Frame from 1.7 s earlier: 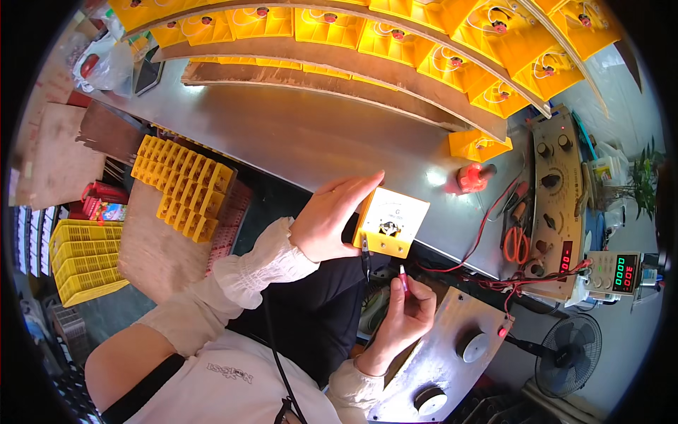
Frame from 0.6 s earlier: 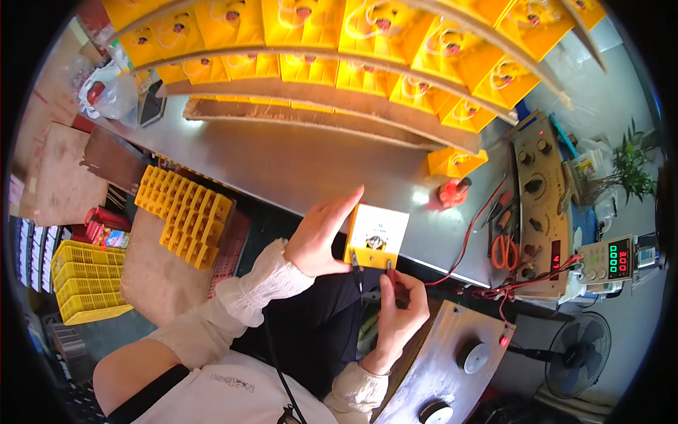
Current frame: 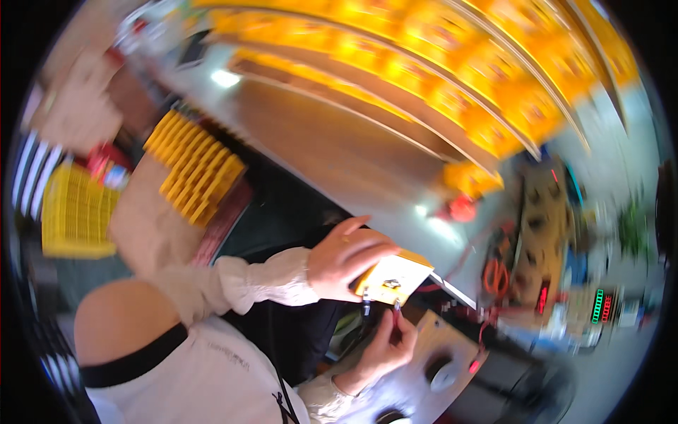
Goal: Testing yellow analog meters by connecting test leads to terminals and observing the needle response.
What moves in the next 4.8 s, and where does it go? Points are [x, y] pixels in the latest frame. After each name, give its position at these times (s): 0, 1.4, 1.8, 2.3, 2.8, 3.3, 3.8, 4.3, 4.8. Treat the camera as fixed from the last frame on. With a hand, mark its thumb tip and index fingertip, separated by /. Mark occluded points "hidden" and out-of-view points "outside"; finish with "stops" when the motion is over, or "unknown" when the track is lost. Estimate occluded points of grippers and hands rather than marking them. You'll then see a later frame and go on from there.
yellow analog meter: hidden hidden hidden hidden [356, 144] [377, 183] [367, 227] stops
yellow analog meter: hidden hidden hidden hidden [408, 169] [420, 200] [424, 203] stops
red test lead clip: [397, 312] [373, 297] [354, 283] [353, 287] [353, 291] [366, 316] [348, 274] [354, 270] [376, 264]
black test lead clip: [367, 306] [366, 285] [347, 272] [365, 311] [348, 282] [362, 300] [343, 254] stops
left hand: [369, 286]/[391, 239] [120, 102]/[113, 100] unknown
right hand: [390, 315]/[397, 316] [364, 286]/[372, 285] [340, 272]/[349, 268] [363, 313]/[369, 310] [348, 291]/[357, 290] [354, 299]/[363, 303] [334, 259]/[346, 262] [342, 262]/[358, 267] [371, 265]/[378, 269]

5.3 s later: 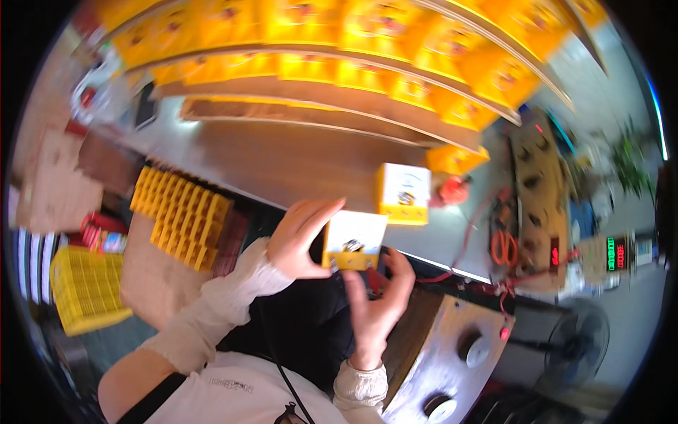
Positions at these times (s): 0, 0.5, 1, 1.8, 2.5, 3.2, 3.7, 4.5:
yellow analog meter: [354, 241] [446, 398] [445, 395] [445, 394] [414, 309] [370, 244] [373, 239] [173, 193]
red test lead clip: [374, 279] hidden hidden hidden hidden [379, 278] [386, 276] [357, 291]
left hand: [333, 268]/[345, 206] [370, 225]/[373, 176] [356, 193]/[366, 168] [348, 187]/[347, 193] [365, 325]/[404, 312] [342, 270]/[355, 204] [341, 264]/[359, 200] [181, 212]/[149, 204]
right hand: [347, 275]/[389, 254] [435, 391]/[456, 404] [439, 391]/[457, 406] [440, 391]/[458, 404] [391, 323]/[438, 322] [365, 285]/[397, 270] [377, 285]/[389, 281] [341, 282]/[353, 278]

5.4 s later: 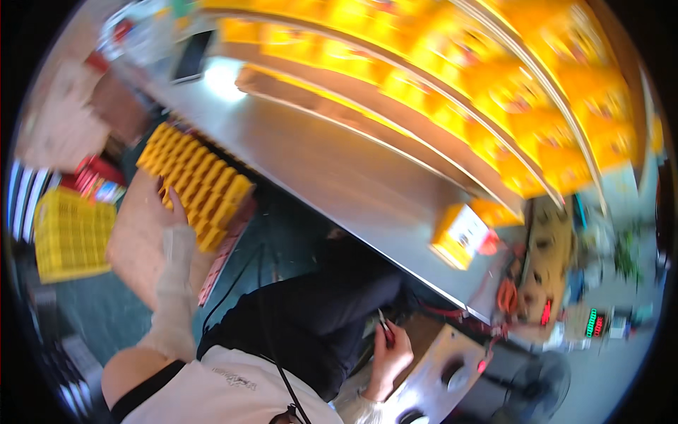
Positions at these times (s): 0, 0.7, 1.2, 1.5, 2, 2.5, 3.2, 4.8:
yellow analog meter: [459, 236] [434, 262] [420, 277] [419, 278] [421, 277] [421, 279] [420, 391] [413, 419]
red test lead clip: [389, 335] [400, 346] [397, 318] [413, 320] [418, 310] [417, 311] hidden hidden
black test lead clip: [383, 322] [397, 333] [392, 301] [391, 306] [395, 306] [394, 308] hidden hidden
left hand: [169, 188]/[161, 178] [407, 281]/[442, 225] [383, 293]/[423, 243] [382, 292]/[423, 246] [383, 292]/[425, 243] [382, 295]/[422, 245] [374, 343]/[381, 343] [342, 323]/[365, 315]
right hand: [380, 327]/[388, 325] [389, 333]/[397, 336] [384, 305]/[394, 309] [405, 322]/[416, 325] [412, 313]/[418, 320] [406, 316]/[422, 316] [399, 389]/[424, 402] [401, 414]/outside

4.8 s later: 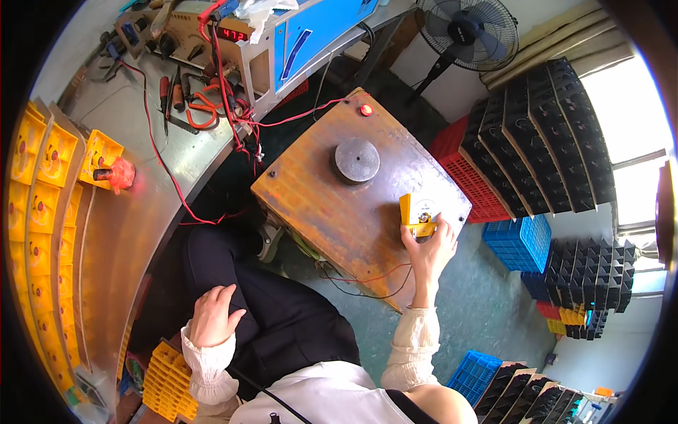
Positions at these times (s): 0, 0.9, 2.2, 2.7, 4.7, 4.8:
yellow analog meter: [421, 214] [159, 284] [136, 288] outside hidden hidden
red test lead clip: hidden [194, 286] [196, 272] [195, 290] [257, 258] [258, 256]
black test lead clip: hidden hidden hidden [184, 290] [244, 262] [246, 259]
left hand: [239, 312]/[232, 287] [186, 304]/[127, 296] [166, 296]/[112, 294] outside unknown
right hand: [407, 229]/[442, 215] [183, 309]/[173, 256] [195, 286]/[194, 274] [188, 299]/[189, 286] [249, 266]/[251, 258] [247, 264]/[249, 256]

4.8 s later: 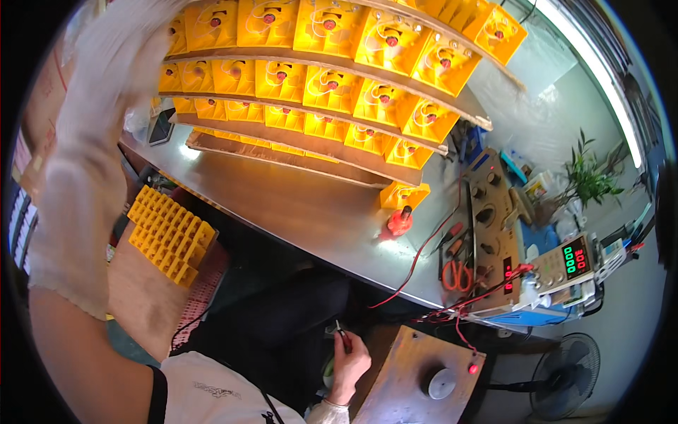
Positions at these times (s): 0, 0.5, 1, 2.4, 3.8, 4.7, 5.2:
yellow analog meter: hidden [314, 198] [319, 228] [313, 249] [320, 275] [323, 291] [291, 238]
yellow analog meter: hidden [358, 211] [360, 226] stops
red test lead clip: [346, 341] [341, 334] [334, 325] [333, 287] [356, 310] [360, 325] [297, 298]
black test lead clip: [341, 332] [335, 324] [328, 314] [296, 278] [291, 305] [290, 311] [287, 280]
left hand: outside [336, 230]/[341, 219] [306, 257]/[310, 194] [291, 274]/[302, 216] [292, 303]/[306, 252] [291, 316]/[325, 264] [282, 264]/[262, 204]
right hand: [337, 334]/[344, 334] [328, 339]/[337, 337] [321, 318]/[330, 319] [327, 288]/[335, 289] [354, 313]/[351, 307] [365, 326]/[361, 319] [284, 291]/[295, 289]

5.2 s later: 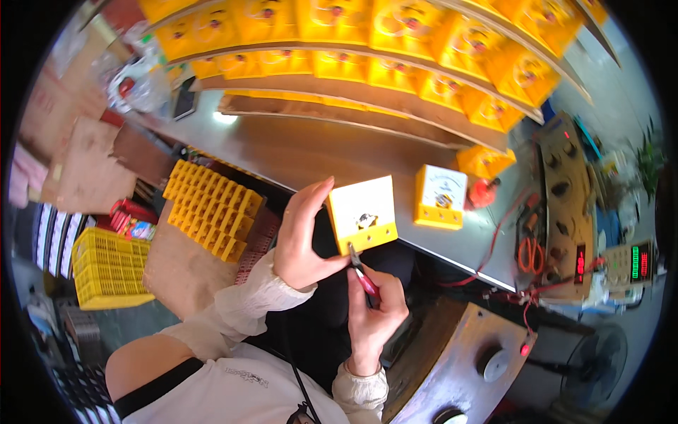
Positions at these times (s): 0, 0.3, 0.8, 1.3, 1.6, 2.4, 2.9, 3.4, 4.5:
yellow analog meter: [362, 215] [258, 126] [239, 119] stops
yellow analog meter: [440, 197] [440, 197] [440, 197] [412, 225] [401, 231] [397, 231] [401, 232] [408, 253] [458, 416]
red test lead clip: [368, 284] [403, 304] [403, 313] [415, 329] [394, 294] [415, 276] [414, 275] hidden hidden
black test lead clip: [356, 263] [399, 287] [398, 299] [411, 314] [386, 276] [376, 269] [379, 271] hidden hidden
left hand: [349, 244]/[324, 176] [240, 120]/[215, 118] [311, 171]/[275, 125] [393, 253]/[406, 179] [375, 259]/[391, 195] [367, 259]/[385, 197] [370, 261]/[388, 197] [375, 272]/[394, 223] [375, 318]/[377, 315]
right hand: [351, 276]/[365, 274] [392, 290]/[396, 297] [392, 303]/[399, 302] [400, 315]/[408, 317] [379, 278]/[388, 281] [410, 279]/[418, 280] [406, 276]/[418, 272] [379, 276]/[431, 264] [446, 408]/outside

